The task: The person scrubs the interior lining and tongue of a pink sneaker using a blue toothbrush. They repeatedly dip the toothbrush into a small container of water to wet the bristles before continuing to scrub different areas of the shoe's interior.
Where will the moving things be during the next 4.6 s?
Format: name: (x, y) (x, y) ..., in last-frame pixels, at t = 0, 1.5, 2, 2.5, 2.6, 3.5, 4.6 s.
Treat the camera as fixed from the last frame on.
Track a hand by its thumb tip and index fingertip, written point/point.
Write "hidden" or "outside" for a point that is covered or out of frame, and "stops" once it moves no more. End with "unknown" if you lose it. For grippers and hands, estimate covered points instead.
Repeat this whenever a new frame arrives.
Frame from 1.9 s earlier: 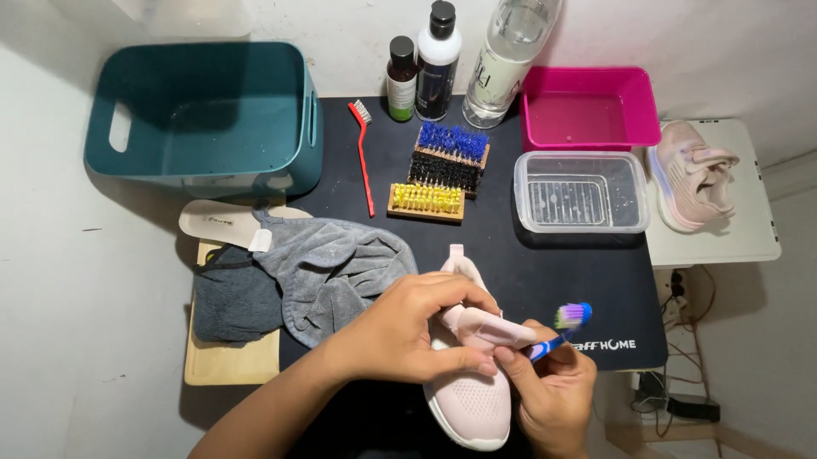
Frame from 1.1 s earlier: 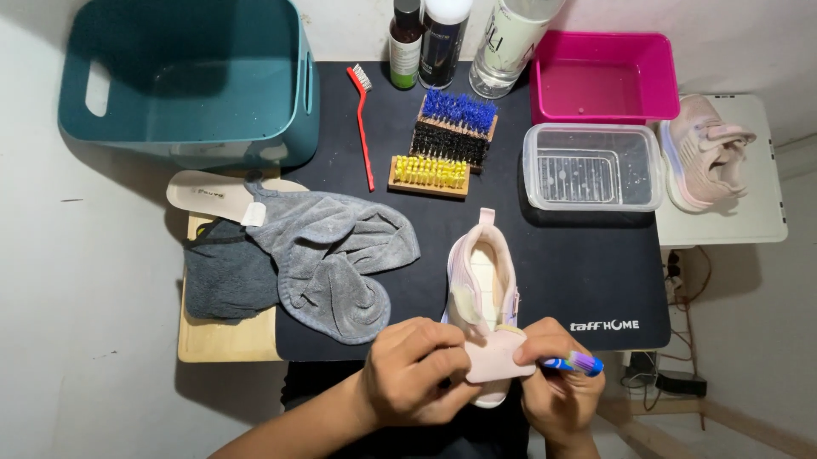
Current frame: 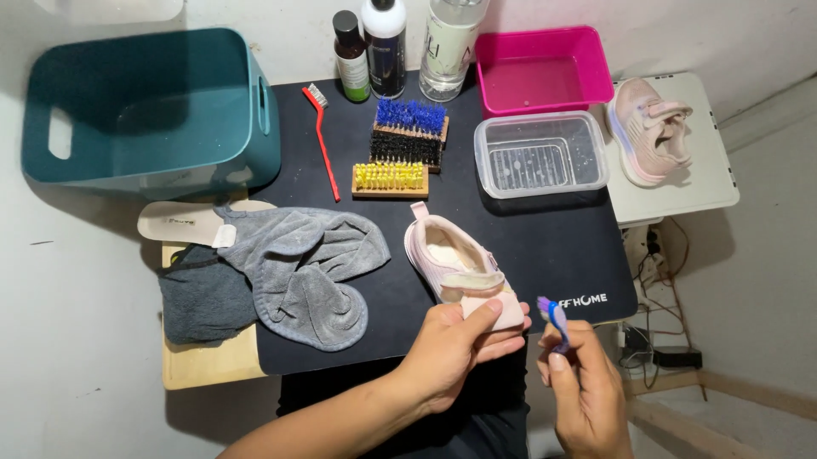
pink sneaker: (460, 270) (480, 264) (478, 256) (479, 245) (478, 247) (475, 252) (475, 244)
blue toothbrush: (559, 334) (547, 349) (563, 337) (583, 350) (600, 339) (542, 161) (542, 322)
left hand: (499, 304)/(521, 304) (520, 310)/(542, 305) (514, 301)/(534, 294) (511, 291)/(532, 286) (507, 292)/(528, 287) (504, 298)/(526, 299) (499, 290)/(523, 293)
right hand: (560, 352)/(543, 348) (557, 360)/(555, 358) (566, 341)/(557, 335) (581, 351)/(573, 351) (591, 347)/(584, 333) (551, 164)/(559, 170) (537, 333)/(555, 299)

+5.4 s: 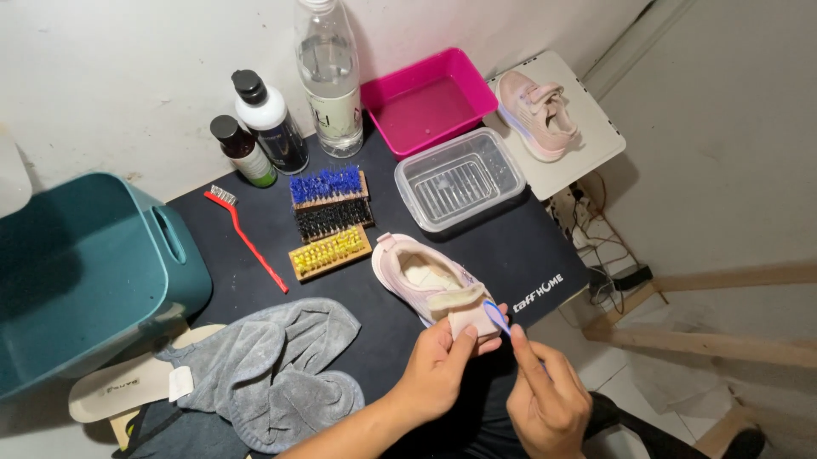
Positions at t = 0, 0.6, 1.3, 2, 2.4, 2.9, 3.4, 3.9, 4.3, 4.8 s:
blue toothbrush: (516, 340) (519, 344) (554, 363) (515, 343) (528, 349) (510, 347) (518, 340) (547, 312) (545, 316) (556, 311)
left hand: (475, 327)/(500, 308) (480, 330)/(504, 312) (488, 331)/(507, 309) (491, 332)/(512, 313) (490, 330)/(513, 311) (490, 328)/(511, 307) (487, 329)/(508, 311) (486, 328)/(508, 308) (480, 331)/(504, 305) (489, 338)/(515, 311)
right hand: (533, 345)/(515, 330) (524, 348)/(523, 345) (560, 367)/(555, 365) (518, 345)/(516, 339) (538, 345)/(531, 346) (518, 347)/(515, 343) (527, 338)/(523, 332) (559, 315)/(555, 310) stops

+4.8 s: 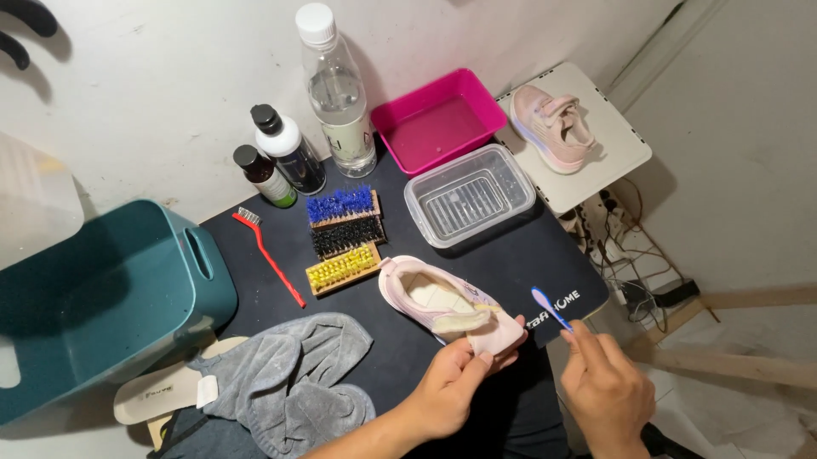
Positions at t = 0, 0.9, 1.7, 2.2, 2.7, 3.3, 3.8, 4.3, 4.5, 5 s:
pink sneaker: (447, 305) (470, 328) (456, 366) (447, 373) (445, 374) (444, 375) (446, 376) (450, 376) stops
blue toothbrush: (568, 328) (532, 321) (548, 312) (532, 308) (526, 328) (550, 295) (535, 312) (552, 289) (541, 305) (542, 297)
left hand: (492, 354)/(520, 328) (485, 310)/(481, 301) (495, 351)/(483, 322) (479, 331)/(477, 340) (475, 329)/(493, 325) (473, 329)/(486, 324) (478, 327)/(497, 316) stops
right hand: (576, 331)/(572, 327) (498, 334)/(518, 357) (527, 320)/(522, 340) (510, 310)/(504, 326) (537, 309)/(547, 329) (564, 272)/(574, 312) (547, 288)/(553, 310) (575, 269)/(570, 293) (555, 284)/(557, 302) (560, 276)/(556, 293)

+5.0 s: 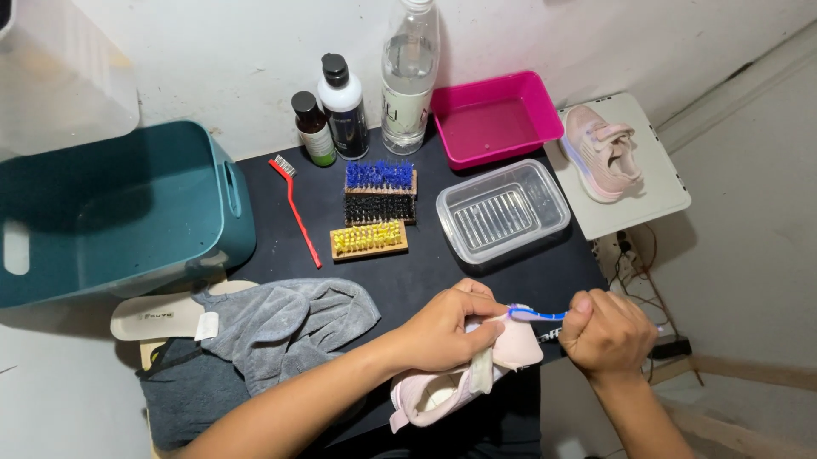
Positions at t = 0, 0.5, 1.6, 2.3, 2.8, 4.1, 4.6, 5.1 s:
blue toothbrush: (567, 316) (562, 327) (566, 332) (588, 292) (594, 308) (605, 299) (562, 353) (597, 325)
left hand: (502, 326)/(520, 321) (503, 327)/(522, 316) (505, 326)/(527, 317) (505, 330)/(523, 329) (509, 328)/(525, 331) (506, 325)/(517, 336) (505, 331)/(515, 344) (506, 331)/(511, 338)
right hand: (593, 299)/(581, 316) (586, 308)/(571, 326) (591, 310)/(575, 330) (616, 278)/(614, 303) (621, 288)/(597, 304) (643, 283)/(625, 301) (585, 330)/(580, 349) (622, 310)/(622, 338)

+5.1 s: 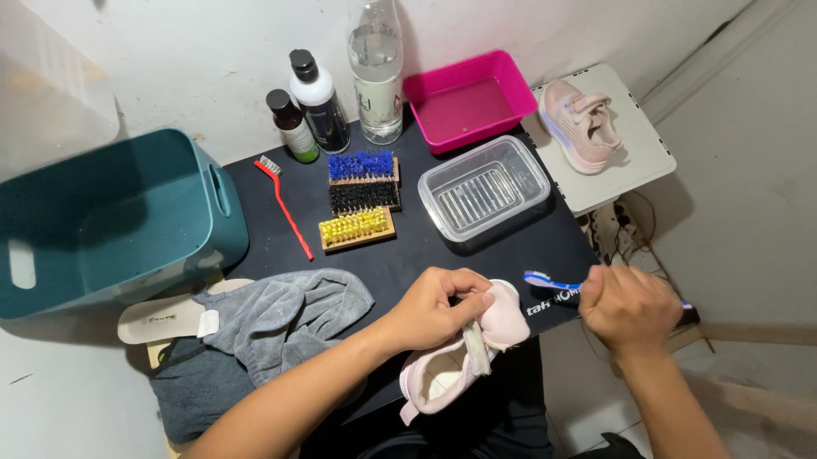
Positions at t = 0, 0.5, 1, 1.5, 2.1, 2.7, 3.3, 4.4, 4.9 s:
pink sneaker: (462, 353) (461, 357) (459, 360) (447, 342) stops
blue toothbrush: (581, 287) (595, 292) (588, 304) (565, 360) (513, 329) (499, 343) (495, 343) (481, 349) (514, 358)
left hand: (488, 298)/(495, 305) (494, 306)/(498, 318) (496, 321)/(509, 293) (436, 341)/(457, 342) (428, 348)/(426, 356) (432, 346)/(431, 354) (437, 350)/(429, 357) (437, 353)/(429, 364) (439, 323)/(436, 306)
right hand: (602, 270)/(606, 297) (629, 274)/(602, 284) (611, 288)/(587, 315) (591, 344)/(550, 380) (504, 328)/(528, 346) (502, 350)/(518, 356) (495, 352)/(511, 359) (485, 358)/(498, 363) (460, 381)/(492, 369)

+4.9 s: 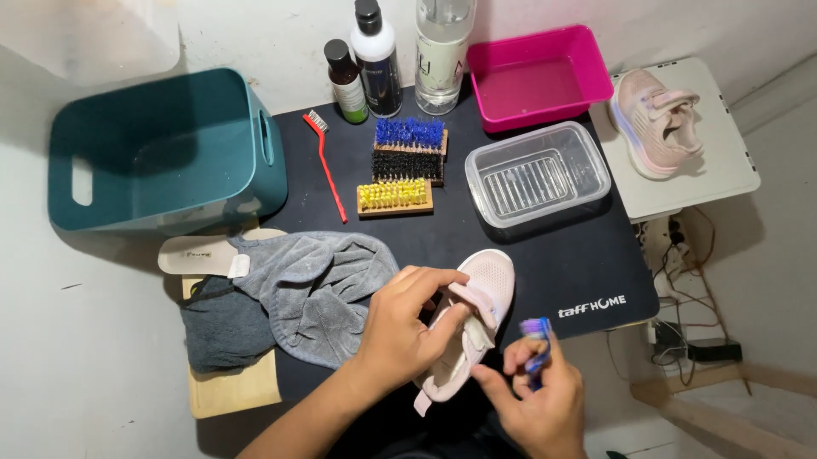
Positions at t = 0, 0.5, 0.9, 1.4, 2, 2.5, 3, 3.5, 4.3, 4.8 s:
pink sneaker: (466, 324) (466, 323) (462, 323) (456, 337) (455, 331) (455, 331) (455, 331) (455, 331) (451, 334) (474, 334)
blue toothbrush: (537, 354) (513, 382) (514, 380) (590, 302) (592, 207) (587, 237) (580, 231) (580, 227) (494, 326) (572, 312)
clear plastic container: (536, 176) (536, 176) (536, 176) (536, 176) (543, 170) (564, 198) (549, 177) (541, 170) (531, 174) (531, 174)
left hand: (465, 303)/(465, 285) (444, 347)/(450, 316) (441, 351)/(441, 328) (416, 344)/(431, 326) (496, 188)/(474, 147) (511, 219)/(506, 168) (503, 211)/(478, 167) (500, 203)/(472, 167) (423, 322)/(412, 304) (442, 329)/(442, 306)
right hand: (476, 366)/(511, 361) (487, 371)/(505, 356) (474, 383)/(500, 350) (572, 318)/(552, 318) (592, 226)/(603, 225) (598, 248)/(613, 255) (584, 241)/(598, 250) (584, 230)/(591, 237) (448, 355)/(487, 319) (523, 335)/(530, 311)

